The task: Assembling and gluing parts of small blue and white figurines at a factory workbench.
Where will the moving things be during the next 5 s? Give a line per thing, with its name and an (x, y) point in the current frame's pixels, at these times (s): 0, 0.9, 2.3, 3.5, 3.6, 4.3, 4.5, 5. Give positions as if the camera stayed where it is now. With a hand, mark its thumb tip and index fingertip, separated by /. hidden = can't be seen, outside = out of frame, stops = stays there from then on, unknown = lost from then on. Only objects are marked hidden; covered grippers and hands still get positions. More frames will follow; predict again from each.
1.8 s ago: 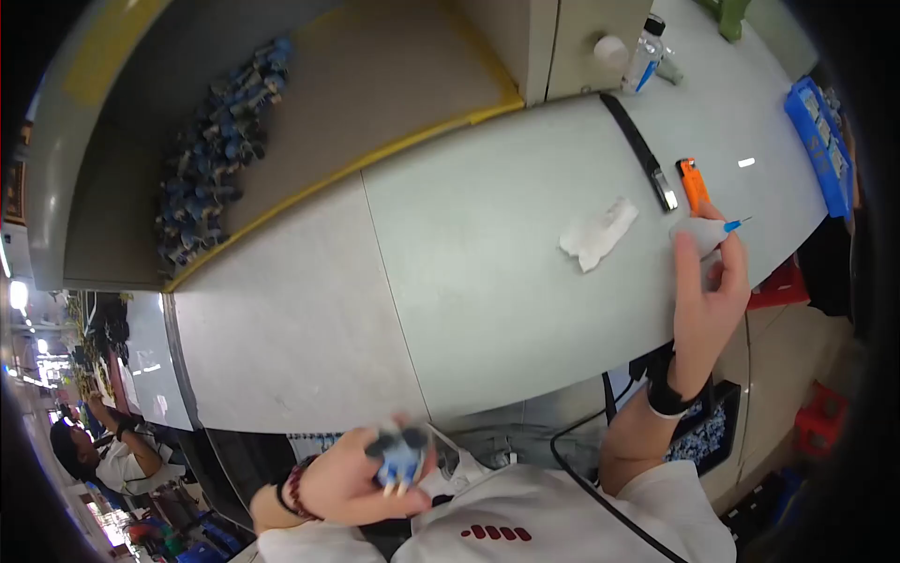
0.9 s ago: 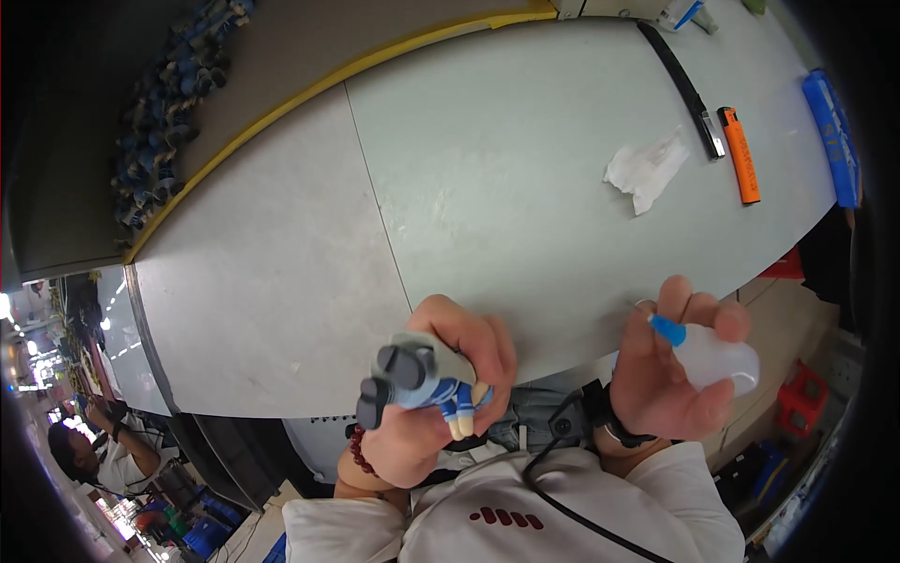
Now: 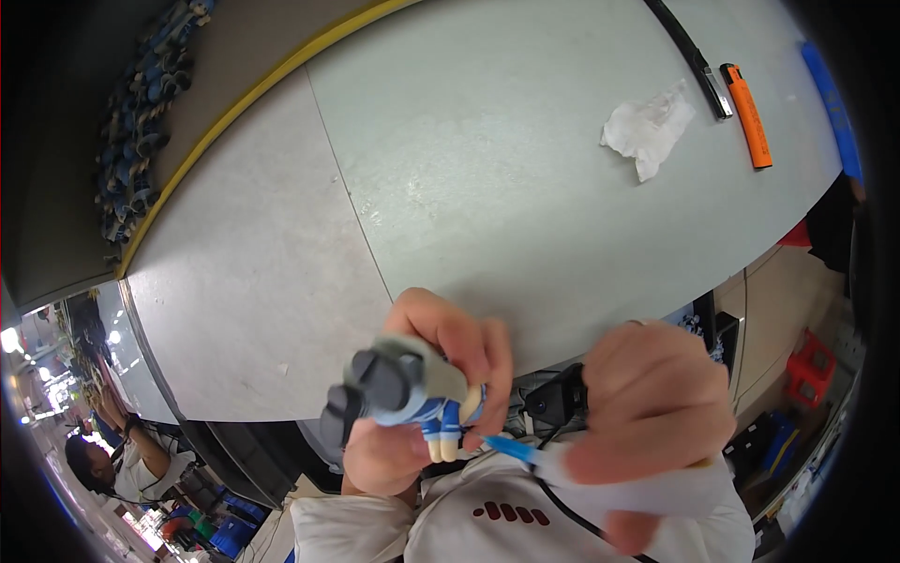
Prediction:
translucent glue bottle with blue needle tip: (626, 483) (771, 395) (736, 442) (618, 523) (613, 525) (759, 465) (754, 469) (743, 477)
blue and white figurine: (418, 394) (421, 380) (473, 380) (543, 423) (541, 423) (528, 409) (536, 411) (474, 385)
left hand: (463, 433)/(460, 346) (450, 485)/(509, 346) (462, 462)/(503, 338) (557, 488)/(514, 391) (556, 487)/(515, 390) (541, 457)/(529, 388) (553, 486)/(509, 418) (526, 494)/(517, 376)
right hand: (618, 560)/(591, 474) (814, 400)/(777, 366) (797, 448)/(743, 409) outside/(608, 453) outside/(611, 451) (808, 465)/(791, 426) (806, 470)/(784, 428) (800, 482)/(765, 445)

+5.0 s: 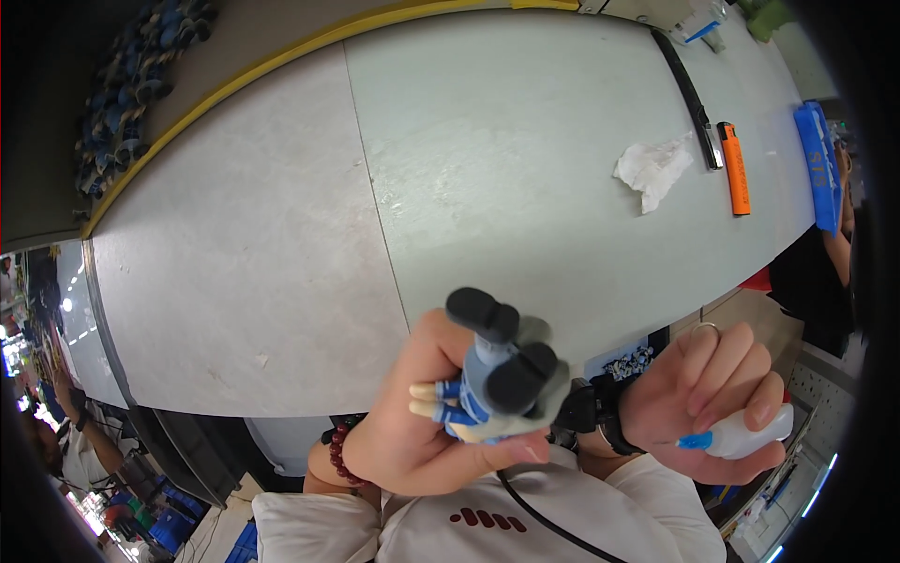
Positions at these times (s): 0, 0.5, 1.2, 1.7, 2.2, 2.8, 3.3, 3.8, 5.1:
translucent glue bottle with blue needle tip: (742, 434) (711, 438) (713, 433) (679, 461) (752, 251) (728, 219) stops
blue and white figurine: (495, 380) (549, 386) (543, 362) (539, 368) (572, 368) (578, 382) (575, 386) (574, 385) (573, 371)
left hand: (542, 484)/(539, 370) (561, 488)/(544, 374) (544, 480)/(503, 325) (541, 443)/(515, 340) (516, 448)/(532, 346) (523, 454)/(533, 362) (531, 465)/(539, 367) (535, 460)/(539, 363) (530, 427)/(538, 336)
right hand: (776, 463)/(741, 433) (742, 494)/(708, 444) (662, 444)/(678, 428) (689, 526)/(680, 431) (748, 254)/(780, 226) (528, 426)/(594, 462) (554, 429)/(589, 461) (550, 417)/(590, 456) (607, 379)/(633, 384)

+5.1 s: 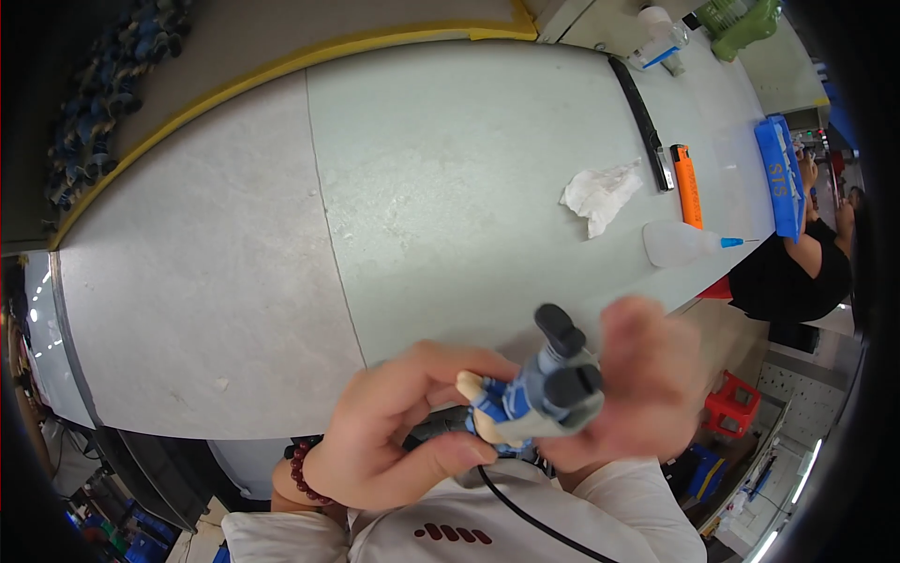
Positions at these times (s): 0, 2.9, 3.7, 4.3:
translucent glue bottle with blue needle tip: (682, 243) hidden (689, 252) (707, 268)
blue and white figurine: (529, 398) (227, 430) hidden hidden
left hand: (488, 453)/(492, 365) (230, 429)/(221, 425) (111, 298)/(97, 192) outside
right hand: (563, 404)/(588, 409) (707, 219)/(715, 228) (679, 242)/(674, 222) (675, 256)/(678, 238)

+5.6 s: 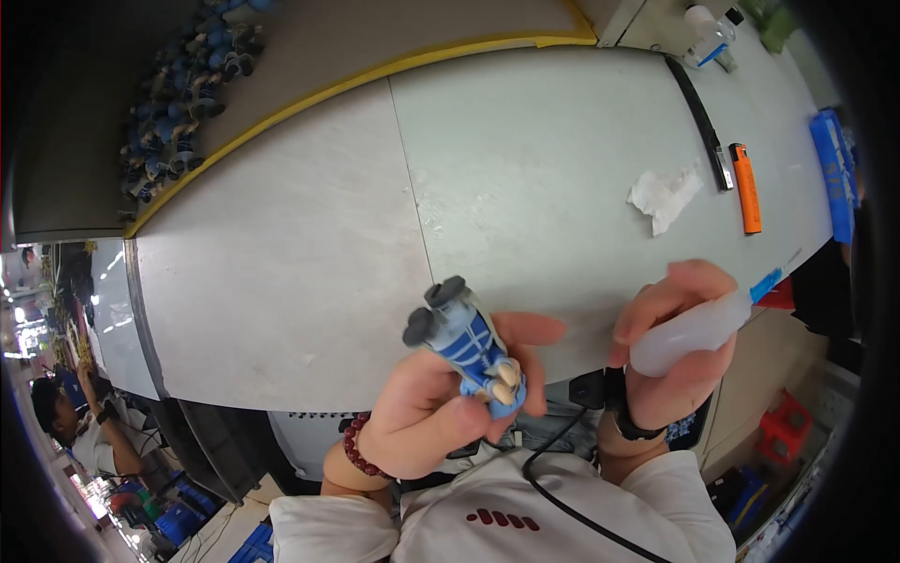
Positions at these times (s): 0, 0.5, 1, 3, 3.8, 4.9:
translucent glue bottle with blue needle tip: (692, 332) (732, 337) (628, 451) (727, 397) (726, 388) (710, 397)
blue and white figurine: (470, 346) (442, 342) (440, 382) (492, 402) (500, 442) (491, 377)
left hand: (491, 405)/(541, 317) (467, 399)/(498, 338) (482, 393)/(496, 360) (491, 438)/(527, 374) (526, 439)/(535, 385) (478, 442)/(498, 353)
right hand: (706, 373)/(656, 262) (752, 372)/(740, 279) (614, 543)/(617, 441) (777, 414)/(736, 383) (773, 416)/(735, 376) (765, 416)/(718, 388)

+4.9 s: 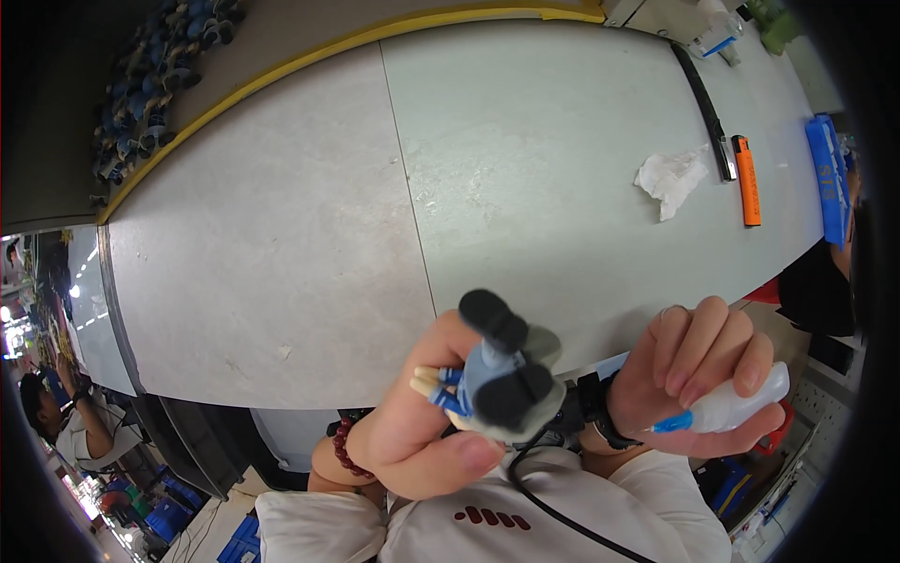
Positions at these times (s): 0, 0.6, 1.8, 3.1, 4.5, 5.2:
translucent glue bottle with blue needle tip: (734, 403) (666, 468) (775, 399) (720, 234) (720, 234) (730, 245)
blue and white figurine: (496, 380) (529, 417) (534, 415) (508, 460) (514, 440) (525, 405)
left hand: (482, 454)/(505, 352) (528, 434)/(527, 362) (533, 480)/(516, 381) (561, 473)/(537, 413) (541, 463)/(552, 412) (541, 460)/(534, 387)
right hand: (779, 420)/(738, 391) (649, 545)/(633, 451) (768, 478)/(818, 338) (565, 434)/(627, 437) (536, 434)/(615, 445) (722, 249)/(724, 208)

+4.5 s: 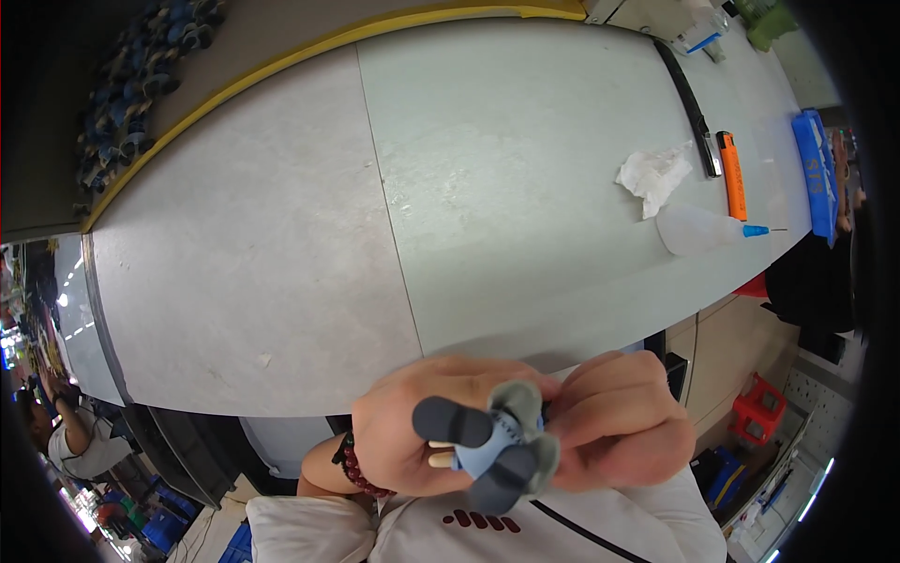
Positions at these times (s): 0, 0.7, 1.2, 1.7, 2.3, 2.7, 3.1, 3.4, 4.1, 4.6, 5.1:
translucent glue bottle with blue needle tip: (700, 231) (712, 235) (738, 396) (686, 424) (671, 443) (723, 416) (714, 405) (705, 412) (724, 409) (695, 420) (676, 485)
blue and white figurine: (495, 439) (504, 404) (535, 387) (539, 401) (526, 406) (537, 409) (531, 417) (541, 417) (486, 449) (510, 444) (534, 426)
left hand: (525, 461)/(533, 410) (524, 459)/(512, 385) (530, 460)/(507, 330) (554, 476)/(493, 352) (551, 444)/(476, 357) (539, 447)/(494, 370) (501, 457)/(489, 323) (500, 445)/(508, 330) (516, 479)/(463, 382) (513, 465)/(476, 386) (522, 463)/(482, 381)
right hand: (517, 432)/(598, 441) (704, 239)/(706, 198) (775, 439)/(744, 376) (730, 488)/(663, 414) (636, 457)/(624, 437) (765, 454)/(709, 417) (761, 441)/(700, 401) (742, 452)/(687, 407) (775, 434)/(712, 413) (727, 488)/(675, 418) (636, 558)/(650, 469)

